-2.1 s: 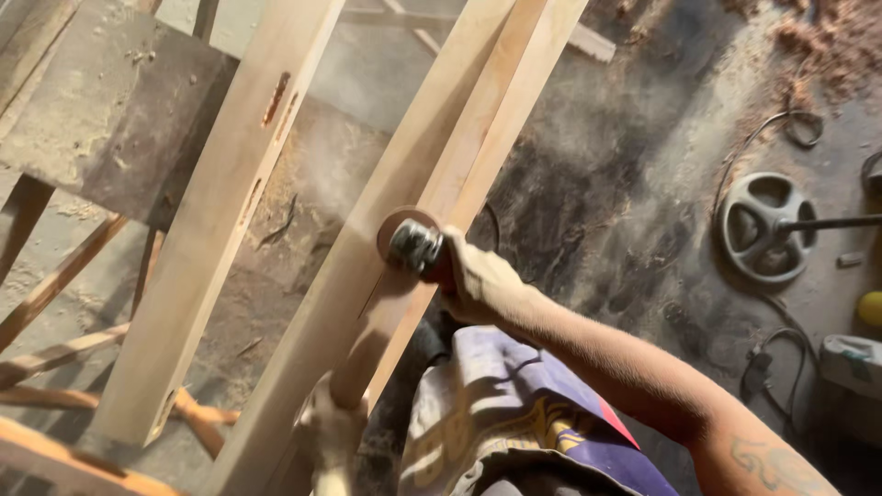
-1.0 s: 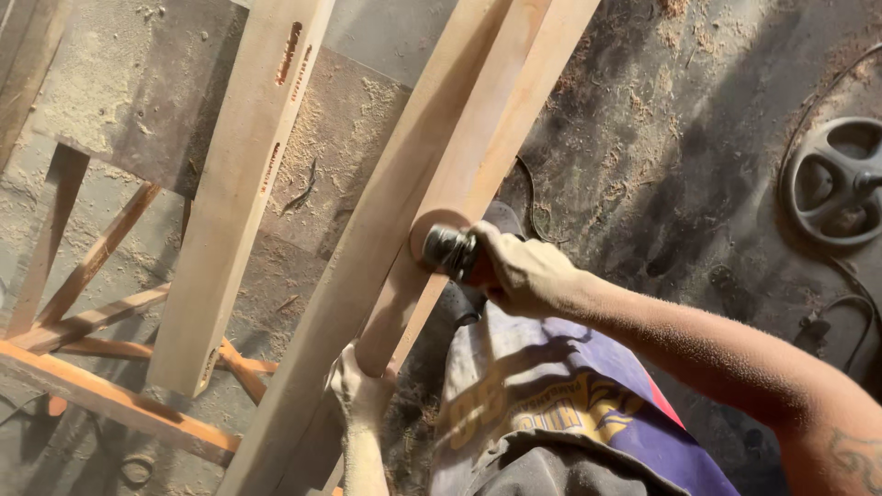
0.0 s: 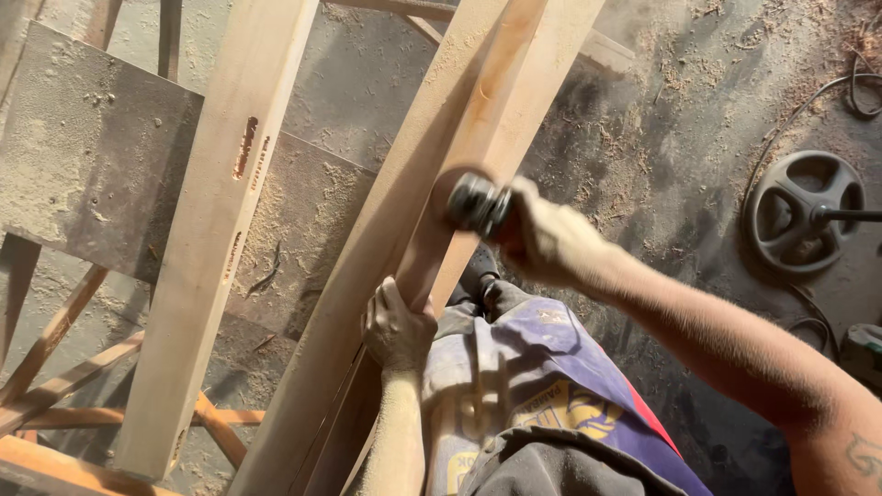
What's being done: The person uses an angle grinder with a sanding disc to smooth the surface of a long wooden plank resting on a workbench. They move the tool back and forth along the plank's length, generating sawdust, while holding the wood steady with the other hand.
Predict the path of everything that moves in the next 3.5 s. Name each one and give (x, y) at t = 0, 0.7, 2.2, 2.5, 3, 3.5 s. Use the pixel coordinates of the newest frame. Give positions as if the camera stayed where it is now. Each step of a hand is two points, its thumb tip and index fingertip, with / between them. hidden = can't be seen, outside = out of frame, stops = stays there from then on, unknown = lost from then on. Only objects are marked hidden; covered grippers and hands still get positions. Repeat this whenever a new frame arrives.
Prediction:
orange and black angle grinder: (507, 223) outside (531, 159) (602, 24) (539, 129) (591, 3)
wooden plank with mortise slots: (425, 255) (444, 214) (430, 238) (435, 224) (433, 221) (437, 229)
right hand: (514, 243)/(516, 192) (593, 10)/outside (541, 184)/(535, 120) (595, 48)/outside (547, 143)/(548, 88) (576, 18)/outside

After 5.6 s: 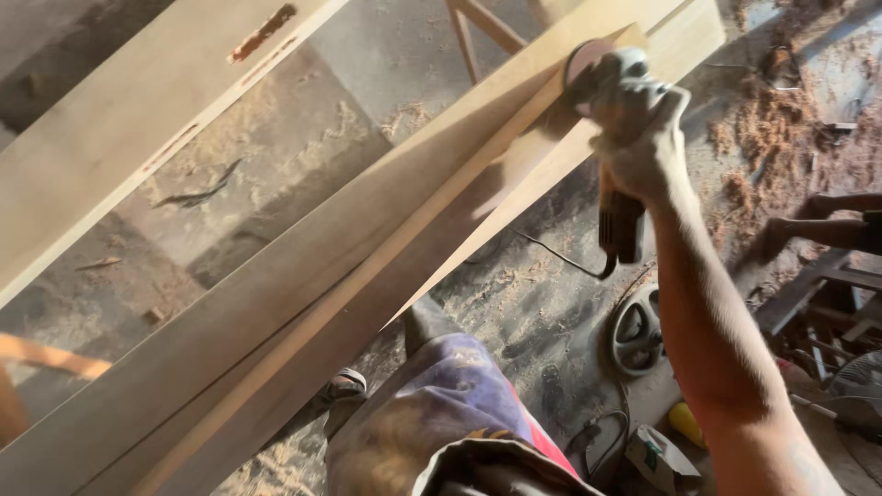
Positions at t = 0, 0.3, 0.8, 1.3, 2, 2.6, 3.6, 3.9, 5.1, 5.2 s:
orange and black angle grinder: (623, 138) (479, 268) (297, 458) outside (407, 467) (454, 464) (448, 477) (450, 474) (294, 485) outside
wooden plank with mortise slots: (393, 262) (400, 267) (333, 354) (315, 360) (349, 292) (323, 264) (329, 208) (343, 210) (317, 278) (317, 278)
left hand: (194, 450)/(144, 449) outside outside outside (236, 430)/(179, 406) (131, 468)/(74, 410) (84, 459)/(65, 381) (105, 432)/(55, 411) outside outside
right hand: (601, 136)/(656, 87) (459, 286)/(497, 231) (296, 462)/(303, 441) outside (383, 494)/(387, 457) (432, 477)/(441, 444) (429, 490)/(440, 451) (428, 486)/(439, 447) outside/(304, 459) outside/(273, 492)

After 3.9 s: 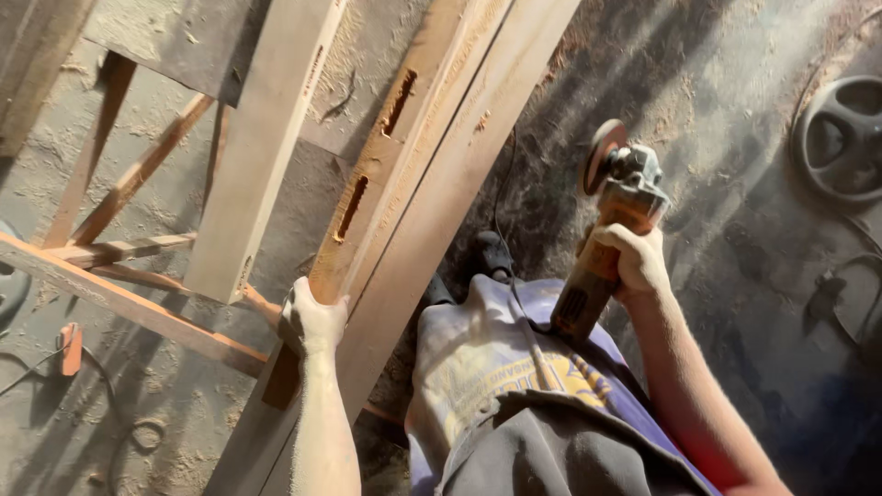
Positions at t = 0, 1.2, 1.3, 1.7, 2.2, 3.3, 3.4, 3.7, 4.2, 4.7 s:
orange and black angle grinder: (620, 220) (480, 255) (464, 282) (416, 325) (317, 395) (396, 269) (367, 313) (333, 367) (328, 377) (323, 383)
wooden plank with mortise slots: (434, 62) (428, 78) (428, 78) (428, 78) (403, 131) (417, 90) (411, 110) (406, 129) (413, 150) (407, 151)
left hand: (347, 299)/(314, 286) (526, 332)/(496, 292) (517, 357)/(484, 318) (506, 387)/(477, 342) (314, 379)/(266, 372) (305, 375)/(281, 372) (307, 373)/(280, 373) (314, 372)/(279, 366) (305, 367)/(273, 362) (315, 370)/(279, 361)
right hand: (601, 233)/(600, 210) (463, 260)/(475, 214) (445, 283)/(461, 240) (376, 349)/(374, 310) (315, 416)/(292, 363) (364, 269)/(371, 224) (346, 319)/(344, 275) (323, 385)/(312, 334) (328, 395)/(309, 348) (324, 403)/(304, 353)

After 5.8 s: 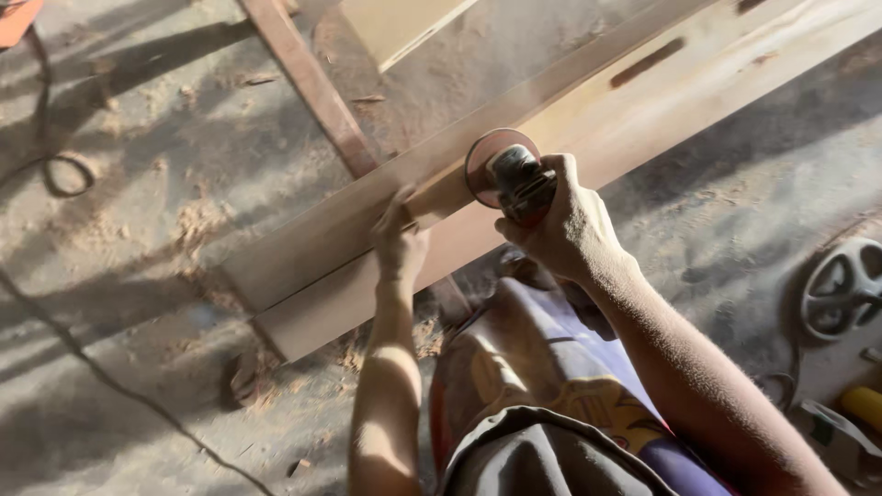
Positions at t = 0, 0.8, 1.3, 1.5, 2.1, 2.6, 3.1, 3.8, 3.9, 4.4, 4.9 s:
orange and black angle grinder: (535, 209) (730, 133) (689, 142) (774, 83) outside (722, 107) outside (847, 17) (865, 6) outside outside
wooden plank with mortise slots: (730, 28) outside outside outside outside (751, 4) (732, 14) (762, 0) (758, 5) (749, 17) (735, 19)
left hand: (427, 207)/(415, 177) (462, 218)/(426, 181) (544, 165)/(512, 123) (547, 138)/(519, 126) (534, 148)/(509, 127) (522, 156)/(503, 129) (548, 139)/(520, 99) (704, 56)/(661, 33) (708, 61)/(658, 35) (678, 69)/(661, 31) (672, 75)/(659, 30)
right hand: (504, 228)/(543, 161) (698, 80)/(778, 35) (651, 135)/(707, 76) (737, 86)/(801, 37) outside (706, 120)/(735, 70) outside (833, 38)/outside (850, 24)/outside outside outside

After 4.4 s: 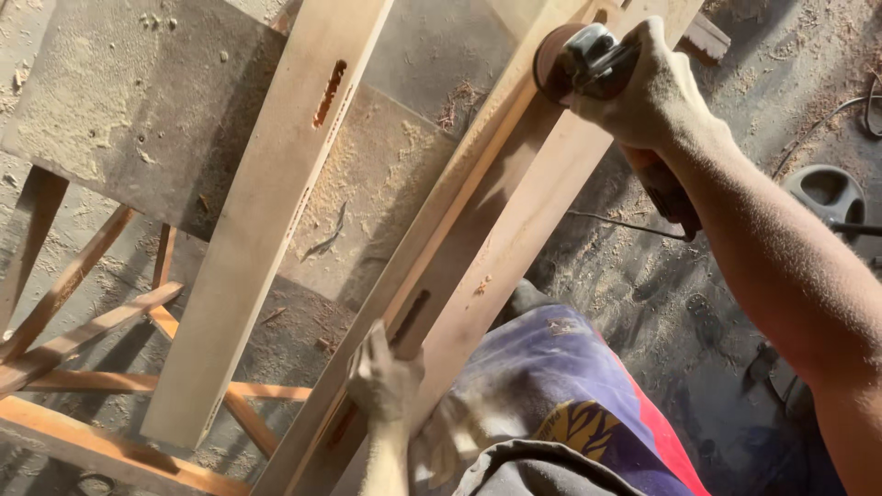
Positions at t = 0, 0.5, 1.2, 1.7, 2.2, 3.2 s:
orange and black angle grinder: (620, 99) (592, 124) (634, 112) (605, 96) (664, 62) (541, 195)
right hand: (586, 105)/(632, 43) (564, 118)/(608, 80) (598, 120)/(642, 60) (581, 89)/(628, 46) (624, 67)/(672, 19) (514, 209)/(542, 149)

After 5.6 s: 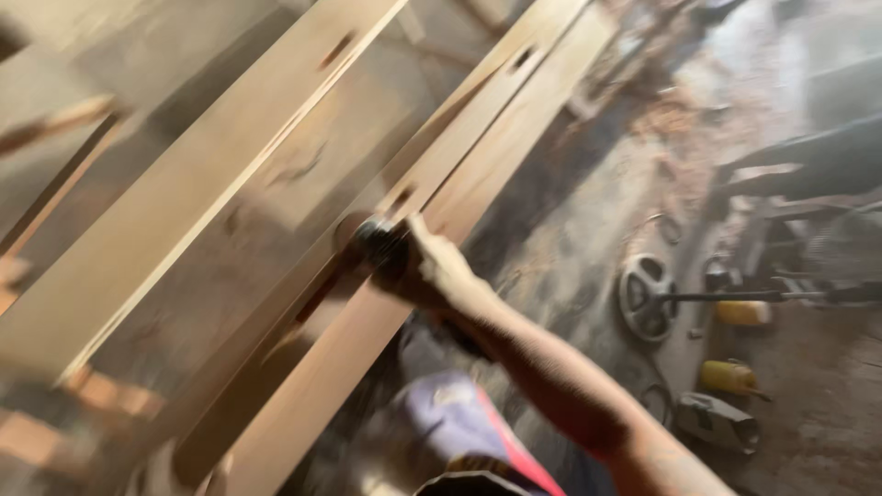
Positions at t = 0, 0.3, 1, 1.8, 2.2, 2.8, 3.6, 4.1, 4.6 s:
orange and black angle grinder: (411, 269) (311, 370) outside (559, 109) (588, 128) (553, 297) (594, 272) (600, 261) (596, 258)
wooden plank with mortise slots: (345, 282) (397, 194) (390, 217) (403, 204) (406, 200) (390, 195) (377, 212) (384, 230) (356, 239)
left hand: (199, 451)/(171, 459) outside/(142, 478) outside/(127, 489) unknown
right hand: (381, 276)/(407, 231) (282, 394)/(296, 327) outside/(212, 463) (533, 85)/(567, 62) (581, 105)/(618, 96) (546, 292)/(539, 281) (583, 279)/(574, 263) (591, 269)/(579, 256) (589, 266)/(576, 252)

